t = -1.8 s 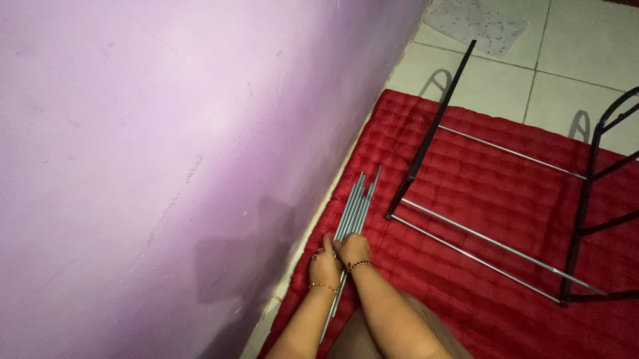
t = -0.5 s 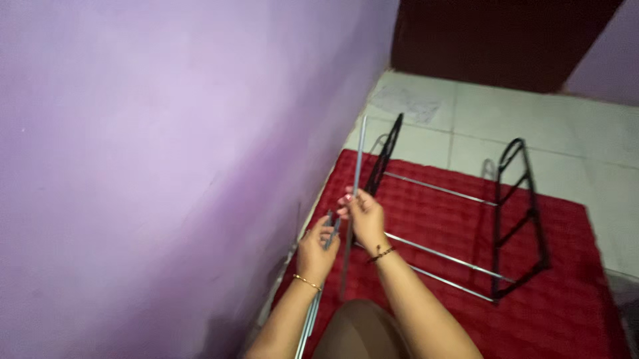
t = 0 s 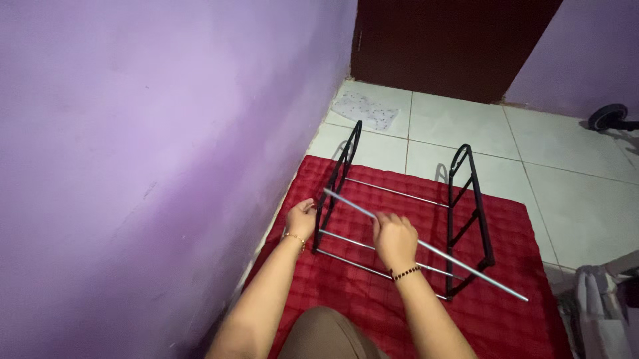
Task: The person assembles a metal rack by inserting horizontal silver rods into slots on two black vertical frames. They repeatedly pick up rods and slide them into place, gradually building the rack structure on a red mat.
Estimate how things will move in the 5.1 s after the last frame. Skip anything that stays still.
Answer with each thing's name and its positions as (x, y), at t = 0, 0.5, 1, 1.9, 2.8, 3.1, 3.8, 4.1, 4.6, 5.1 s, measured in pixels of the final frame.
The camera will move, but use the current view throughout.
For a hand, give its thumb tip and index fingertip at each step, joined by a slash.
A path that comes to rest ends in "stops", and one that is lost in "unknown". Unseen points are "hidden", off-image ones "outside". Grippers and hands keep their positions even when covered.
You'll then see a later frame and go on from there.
silver metal rod: (417, 240) (412, 244) (412, 241) (405, 232) (404, 229) (404, 229) (408, 222) (399, 226) (394, 227) (389, 230)
left hand: (313, 209)/(312, 200) (316, 209)/(315, 202) (316, 211)/(315, 205) (313, 218)/(313, 210) (333, 228)/(321, 215) (382, 246)/(398, 249) (465, 252)/(469, 232) (469, 247)/(469, 245) (466, 247)/(468, 247) (462, 252)/(463, 253)
right hand: (376, 220)/(378, 215) (373, 229)/(375, 226) (372, 229)/(374, 225) (367, 223)/(368, 226) (380, 241)/(380, 237) (388, 257)/(385, 239) (478, 257)/(491, 250) (477, 258)/(483, 252) stops

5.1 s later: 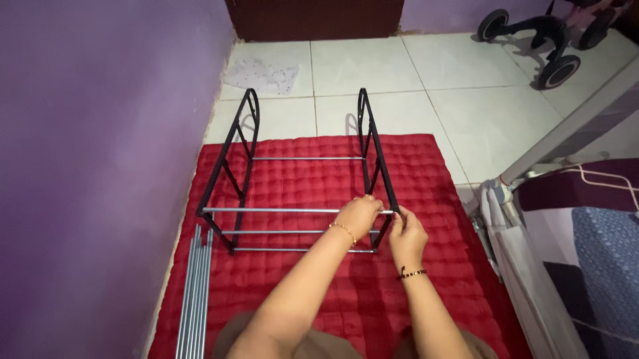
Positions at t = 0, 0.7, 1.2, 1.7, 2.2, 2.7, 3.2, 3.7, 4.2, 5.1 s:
black-framed metal rack: (304, 184) (304, 184) (304, 184) (304, 184) (304, 184) (304, 184) (310, 179) (310, 174) (305, 131) (314, 161)
silver metal rod: (299, 210) (296, 210) (295, 209) (294, 209) (295, 208) (295, 209) (310, 263) stops
left hand: (379, 211)/(380, 211) (377, 207)/(379, 208) (378, 207)/(382, 208) (380, 208)/(383, 207) (373, 213)/(369, 211) (374, 208)/(369, 208) (247, 172)/(225, 155) (222, 185)/(218, 187) (200, 203)/(218, 209) (221, 229)/(242, 232)
right hand: (397, 214)/(400, 208) (395, 214)/(397, 209) (393, 214)/(396, 209) (392, 215)/(395, 207) (394, 215)/(395, 208) (387, 214)/(392, 207) (386, 173)/(395, 177) (397, 180)/(402, 180) (402, 197)/(403, 189) (410, 223)/(405, 228)

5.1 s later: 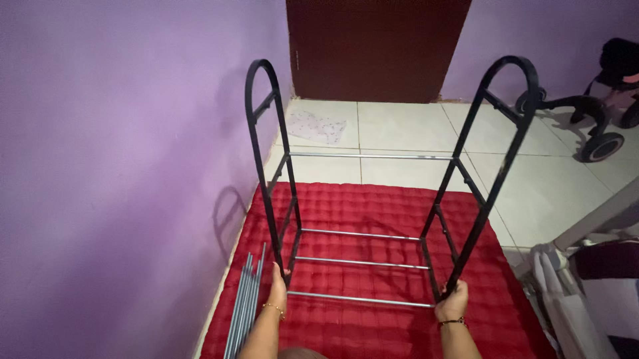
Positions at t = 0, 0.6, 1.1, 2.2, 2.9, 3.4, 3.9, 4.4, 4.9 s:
silver metal rod: hidden hidden hidden (264, 321) (248, 277) (331, 278) (394, 270) (381, 234) (377, 227)
left hand: (275, 261)/(291, 267) (280, 270)/(287, 277) (241, 331)/(232, 321) (247, 335)/(245, 324) (243, 273)/(231, 256) (322, 276)/(320, 269) (335, 280)/(329, 265) (303, 225)/(295, 215) (295, 219)/(289, 207)
right hand: (460, 273)/(454, 278) (464, 293)/(457, 297) (298, 295)/(296, 290) (263, 319)/(273, 327) (262, 285)/(261, 281) (354, 284)/(353, 273) (380, 274)/(366, 254) (358, 229)/(352, 220) (356, 227)/(349, 215)

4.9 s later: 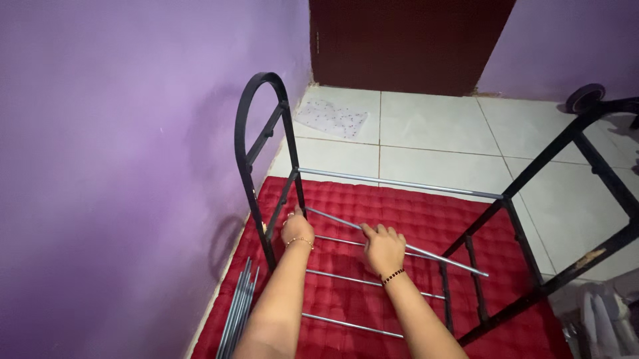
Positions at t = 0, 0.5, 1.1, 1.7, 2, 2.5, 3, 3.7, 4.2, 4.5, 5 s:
silver metal rod: (394, 241) (390, 238) (389, 236) (392, 216) (389, 216) (386, 215) (390, 216) (393, 222) (393, 222) (394, 218) (393, 213)
left hand: (302, 221)/(296, 207) (301, 217)/(299, 207) (300, 218)/(300, 211) (298, 219)/(298, 211) (298, 221)/(296, 211) (299, 220)/(298, 210) (301, 220)/(300, 210) (313, 224)/(301, 207) (407, 243)/(405, 217) (442, 237)/(445, 221) (445, 229)/(446, 231)
right hand: (370, 239)/(363, 225) (369, 237)/(362, 226) (366, 232)/(366, 228) (364, 216)/(364, 214) (364, 214)/(363, 217) (356, 218)/(360, 215) (358, 215)/(357, 215) (373, 245)/(375, 242) (453, 333)/(451, 331) (468, 247)/(465, 240) (452, 242)/(450, 228)

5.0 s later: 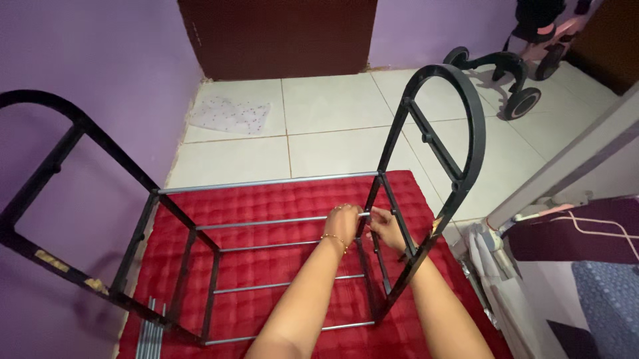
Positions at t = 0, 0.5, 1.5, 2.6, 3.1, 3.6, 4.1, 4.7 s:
left hand: (356, 214)/(358, 215) (355, 214)/(360, 212) (354, 211)/(356, 213) (349, 223)/(353, 209) (261, 348)/(262, 323) outside outside outside
right hand: (370, 222)/(366, 208) (375, 223)/(372, 207) (374, 222)/(368, 209) (388, 231)/(393, 213) (323, 322)/(330, 317) outside outside outside

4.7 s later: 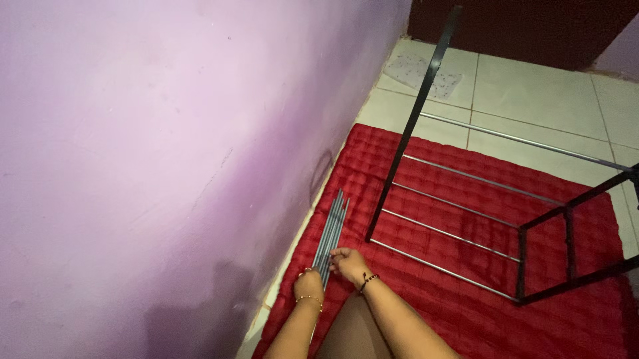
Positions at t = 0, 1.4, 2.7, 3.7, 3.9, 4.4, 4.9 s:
silver metal rod: hidden (330, 234) (471, 245) (507, 210) (499, 211) (493, 211) (488, 208)
left hand: (312, 273)/(313, 274) (318, 255)/(310, 242) (403, 224)/(377, 199) (383, 203)/(379, 183) (384, 205)/(380, 184) (376, 209)/(382, 183) (368, 216)/(375, 187)
right hand: (335, 257)/(330, 255) (330, 238)/(332, 238) (454, 238)/(454, 212) (461, 206)/(452, 189) (456, 209)/(446, 192) (444, 201)/(443, 194) (444, 198)/(443, 194)

